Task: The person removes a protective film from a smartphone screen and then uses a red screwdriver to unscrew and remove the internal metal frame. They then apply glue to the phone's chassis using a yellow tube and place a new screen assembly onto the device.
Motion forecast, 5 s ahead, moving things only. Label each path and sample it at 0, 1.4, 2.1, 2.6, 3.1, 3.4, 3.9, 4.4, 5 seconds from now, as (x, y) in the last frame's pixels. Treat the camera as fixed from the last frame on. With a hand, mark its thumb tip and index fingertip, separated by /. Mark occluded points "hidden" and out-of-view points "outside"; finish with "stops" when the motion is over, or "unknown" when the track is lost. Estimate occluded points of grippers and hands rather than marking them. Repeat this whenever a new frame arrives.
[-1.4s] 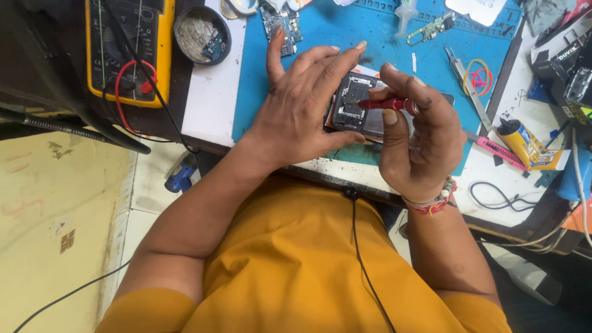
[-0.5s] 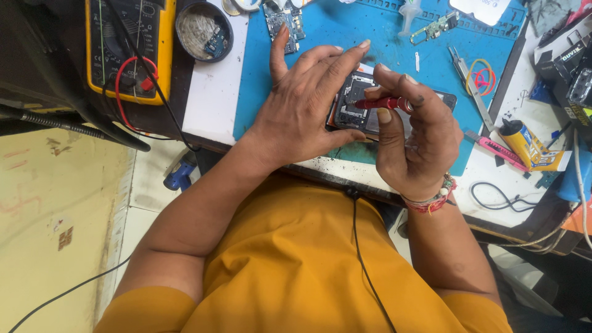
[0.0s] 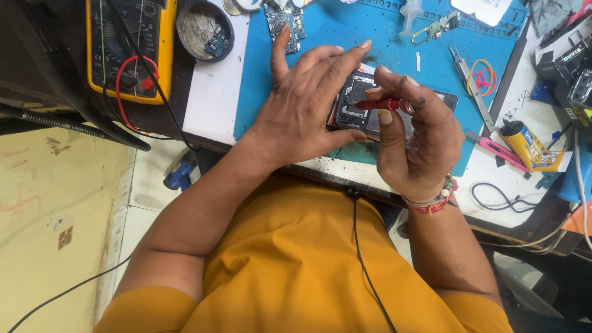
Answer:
red screwdriver: (383, 104) (381, 104) (371, 107) (371, 103) (364, 102) (368, 101) (403, 91) (383, 38) (416, 65)
smartphone: (392, 111) (391, 111) (392, 111) (369, 107) (360, 107) (363, 106) (385, 112) (398, 111) (398, 111)
left hand: (369, 146)/(365, 46) (367, 145)/(364, 46) (369, 141)/(362, 46) (369, 145)/(365, 43) (370, 142)/(365, 44) (368, 145)/(366, 47) (370, 145)/(354, 41) (293, 74)/(286, 43) (351, 91)/(347, 78)
right hand: (383, 105)/(404, 78) (383, 107)/(404, 81) (374, 108)/(381, 94) (369, 111)/(406, 113) (367, 116)/(392, 109) (367, 109)/(403, 110) (375, 90)/(401, 84) (373, 40)/(399, 15) (427, 61)/(464, 27)

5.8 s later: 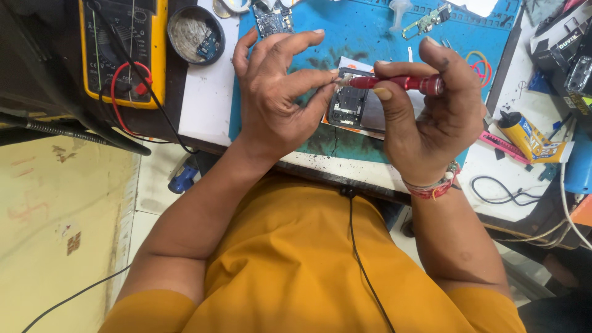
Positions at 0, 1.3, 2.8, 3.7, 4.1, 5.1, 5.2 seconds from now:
red screwdriver: (390, 83) (404, 94) (397, 98) (376, 100) (383, 95) (552, 133) (551, 148)
smartphone: (385, 105) (382, 103) (377, 105) (380, 109) (383, 109) (418, 108) (420, 107)
left hand: (336, 89)/(334, 82) (359, 138)/(352, 80) (361, 139)/(352, 83) (360, 139)/(349, 84) (361, 140)/(352, 85) (355, 146)/(366, 73) (350, 144)/(357, 68)
right hand: (380, 87)/(433, 49) (406, 98)/(438, 71) (400, 100)/(427, 76) (376, 102)/(419, 101) (379, 104)/(413, 97) (585, 132)/(564, 119) (580, 143)/(556, 128)

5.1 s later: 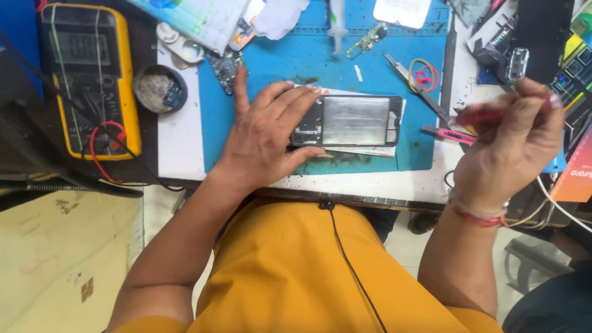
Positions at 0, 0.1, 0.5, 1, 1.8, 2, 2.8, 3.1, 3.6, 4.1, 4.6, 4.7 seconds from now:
red screwdriver: (500, 113) (506, 126) (446, 98) (424, 63) (460, 34) (460, 39) (424, 80) (422, 92) (416, 105) (408, 121) (426, 120) (420, 120)
smartphone: (344, 120) (346, 119) (355, 115) (329, 122) (329, 122) (329, 122) (329, 122) (329, 122) (329, 122) (329, 122) (317, 120) (317, 120)
printed plastic packet: (196, 17) (196, 17) (196, 17) (196, 17) (160, 4) (169, 4) (190, 30) stops
left hand: (326, 156)/(318, 90) (320, 155)/(309, 87) (328, 155)/(321, 115) (271, 70)/(258, 29) (250, 53)/outside (234, 40)/outside (366, 107)/(360, 76) (353, 105)/(352, 91) (354, 112)/(351, 100) (356, 118)/(353, 111) (362, 158)/(355, 126) (363, 157)/(355, 127)
right hand: (527, 107)/(508, 98) (529, 118)/(507, 107) (430, 97)/(440, 95) (417, 65)/(417, 57) (446, 27)/(485, 10) (451, 29)/(505, 12) (439, 75)/(471, 60) (432, 87)/(469, 72) (412, 102)/(461, 88) (395, 124)/(451, 95) (426, 123)/(461, 104) (421, 124)/(455, 105)

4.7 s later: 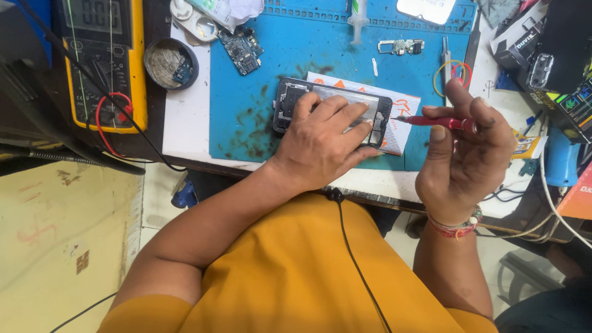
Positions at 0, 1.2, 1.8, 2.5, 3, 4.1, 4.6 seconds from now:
red screwdriver: (437, 122) (422, 116) (407, 112) (404, 116) (424, 115) hidden outside
gray cloth: (500, 9) (500, 9) (500, 9) (500, 9) (500, 9) (516, 9) hidden
left hand: (373, 155)/(368, 123) (370, 152)/(366, 123) (372, 153)/(367, 125) (371, 154)/(366, 125) (371, 153)/(364, 124) (372, 145)/(364, 133) (370, 144)/(362, 135)
right hand: (438, 126)/(476, 109) (410, 118)/(437, 118) (408, 120)/(437, 118) (413, 117)/(443, 126) (409, 116)/(436, 121) (545, 7)/(552, 5) outside

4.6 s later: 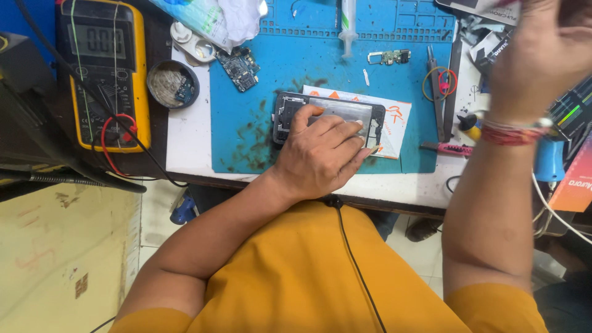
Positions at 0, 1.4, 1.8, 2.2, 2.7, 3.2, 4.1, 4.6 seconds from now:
red screwdriver: (513, 4) (468, 80) (443, 103) (441, 111) (437, 126) (439, 133) (256, 53) (359, 91)
phone circuit board: (239, 68) (239, 68) (239, 68) (239, 68) (239, 68) (212, 18) (266, 34) (292, 42)
right hand: (534, 4)/outside (425, 65)/(448, 56) (426, 101)/(421, 88) (420, 109)/(409, 108) (414, 125)/(410, 120) (411, 130)/(412, 125) (255, 49)/(263, 30) (361, 87)/(393, 53)

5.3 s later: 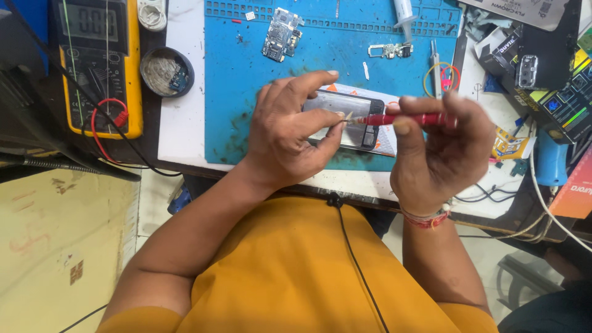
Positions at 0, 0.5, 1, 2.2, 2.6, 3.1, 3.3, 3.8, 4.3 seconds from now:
red screwdriver: (402, 119) (409, 144) (420, 151) (389, 151) (394, 148) (475, 103) stops
smartphone: (338, 118) (338, 118) (329, 116) (332, 114) (334, 113) (344, 131) (348, 129) (352, 124) (347, 114)
left hand: (337, 127)/(337, 121) (356, 145)/(356, 135) (357, 159)/(358, 139) (358, 155)/(361, 135) (358, 153)/(361, 134) (331, 158)/(331, 116) (325, 139)/(332, 120) (324, 128)/(335, 108) (318, 106)/(324, 96)
right hand: (402, 123)/(451, 103) (406, 149)/(446, 125) (418, 157)/(442, 135) (391, 164)/(418, 163) (405, 156)/(433, 160) (362, 157)/(369, 132) (369, 138)/(372, 122) (374, 134)/(378, 121) (384, 143)/(386, 123)

